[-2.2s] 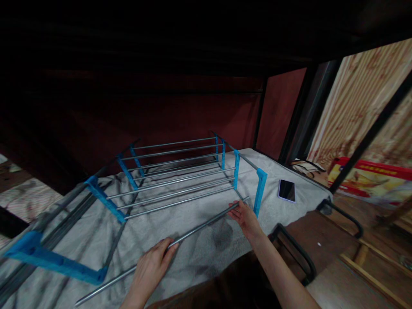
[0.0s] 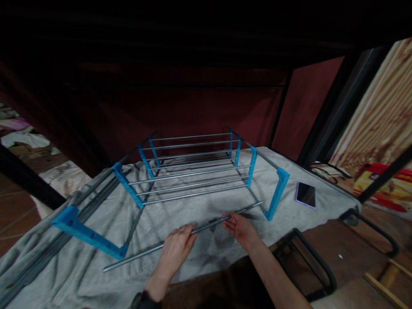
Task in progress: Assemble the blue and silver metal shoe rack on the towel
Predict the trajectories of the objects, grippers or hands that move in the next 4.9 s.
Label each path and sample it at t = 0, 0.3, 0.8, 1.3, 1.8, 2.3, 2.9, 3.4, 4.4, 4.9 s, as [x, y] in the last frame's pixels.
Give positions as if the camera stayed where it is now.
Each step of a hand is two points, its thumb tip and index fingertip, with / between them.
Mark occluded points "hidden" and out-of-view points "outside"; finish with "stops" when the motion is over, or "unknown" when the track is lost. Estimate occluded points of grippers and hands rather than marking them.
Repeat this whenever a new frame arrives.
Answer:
left hand: [196, 234]/[196, 234] [195, 235]/[195, 236] [193, 236]/[196, 235] [191, 240]/[194, 235] [185, 243]/[188, 240] [176, 240]/[183, 237] [174, 242]/[182, 237] [176, 241]/[183, 237] [176, 241]/[186, 234] [171, 245]/[186, 232]

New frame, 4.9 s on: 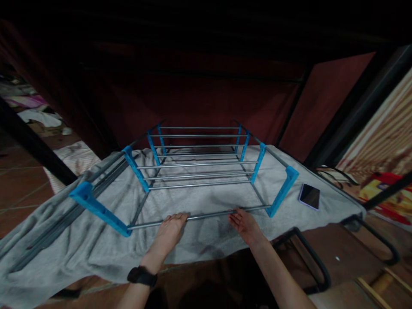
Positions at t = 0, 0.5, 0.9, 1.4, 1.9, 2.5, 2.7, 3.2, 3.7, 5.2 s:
silver metal rod: [205, 216] [208, 215] [205, 214] [204, 216] [197, 220] [199, 222] [200, 221] [196, 203] [179, 200] [207, 211]
left hand: [174, 228]/[189, 218] [172, 229]/[187, 217] [185, 221]/[188, 216] [181, 223]/[184, 222] [183, 227]/[185, 225] [190, 226]/[192, 225] [192, 225]/[195, 223] [201, 219]/[202, 215] [190, 200]/[190, 191] [197, 216]/[202, 212]
right hand: [236, 211]/[237, 210] [245, 206]/[246, 206] [250, 202]/[250, 203] [256, 201]/[256, 201] [254, 205]/[254, 205] [251, 209]/[251, 209] [243, 210]/[244, 211] [240, 204]/[240, 204] [223, 205]/[217, 213] [240, 201]/[238, 201]

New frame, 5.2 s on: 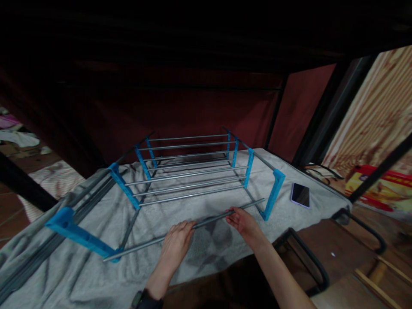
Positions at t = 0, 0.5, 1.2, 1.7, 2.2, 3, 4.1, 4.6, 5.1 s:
silver metal rod: [202, 223] [202, 231] [202, 233] [196, 235] [195, 240] [196, 237] [194, 236] [193, 233] [191, 229]
left hand: [192, 229]/[197, 224] [192, 238]/[197, 234] [191, 238]/[197, 234] [191, 240]/[198, 237] [190, 244]/[196, 242] unknown
right hand: [234, 209]/[233, 209] [235, 220]/[234, 218] [235, 224]/[235, 221] [230, 227]/[230, 226] [231, 229]/[232, 226] [231, 227]/[231, 226] [229, 226]/[231, 226] unknown

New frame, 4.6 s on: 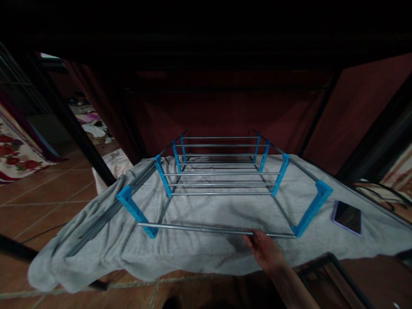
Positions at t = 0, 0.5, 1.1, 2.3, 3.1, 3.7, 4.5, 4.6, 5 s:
silver metal rod: [218, 229] [217, 225] [210, 216] [213, 229] [222, 238] [221, 237] [221, 235] [222, 235] [224, 233]

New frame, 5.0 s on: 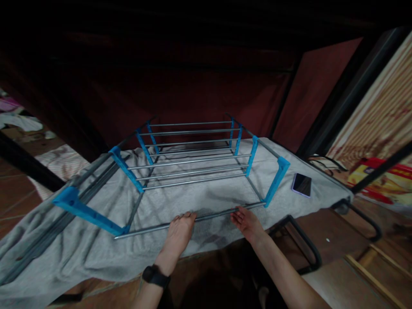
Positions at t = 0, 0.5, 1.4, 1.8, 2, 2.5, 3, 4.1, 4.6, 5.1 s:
left hand: [191, 222]/[196, 221] [192, 222]/[196, 222] [193, 221]/[197, 221] [194, 221]/[198, 223] [193, 222]/[197, 224] [191, 226]/[195, 224] [189, 226]/[194, 224] [187, 232]/[193, 227] [176, 227]/[181, 224] [170, 225]/[178, 220]
right hand: [239, 208]/[239, 208] [239, 208]/[239, 208] [239, 208]/[240, 209] [236, 210]/[237, 209] [234, 211]/[235, 210] [235, 213]/[234, 213] [233, 213]/[234, 213] [244, 214]/[245, 215] [234, 216]/[234, 214] [228, 211]/[228, 210]

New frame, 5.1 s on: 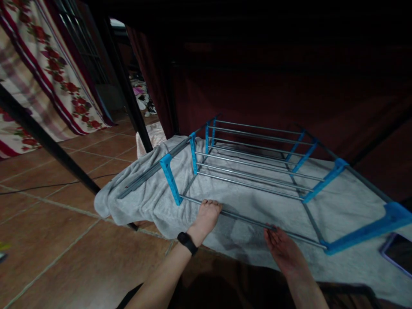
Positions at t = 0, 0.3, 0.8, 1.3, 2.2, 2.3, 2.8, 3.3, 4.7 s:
silver metal rod: [236, 215] [237, 211] [245, 211] [242, 208] [240, 209] [241, 210] [243, 212] [236, 208] [238, 212]
left hand: [215, 211]/[221, 211] [216, 207]/[219, 208] [218, 206]/[222, 207] [217, 203]/[221, 207] [213, 203]/[219, 206] [214, 205]/[219, 207] stops
right hand: [275, 229]/[276, 228] [272, 220]/[273, 219] [283, 217]/[285, 218] [282, 217]/[284, 217] [280, 219]/[281, 217] [281, 220]/[282, 218] [285, 222]/[286, 221] [286, 223]/[288, 220] [287, 224]/[289, 223]

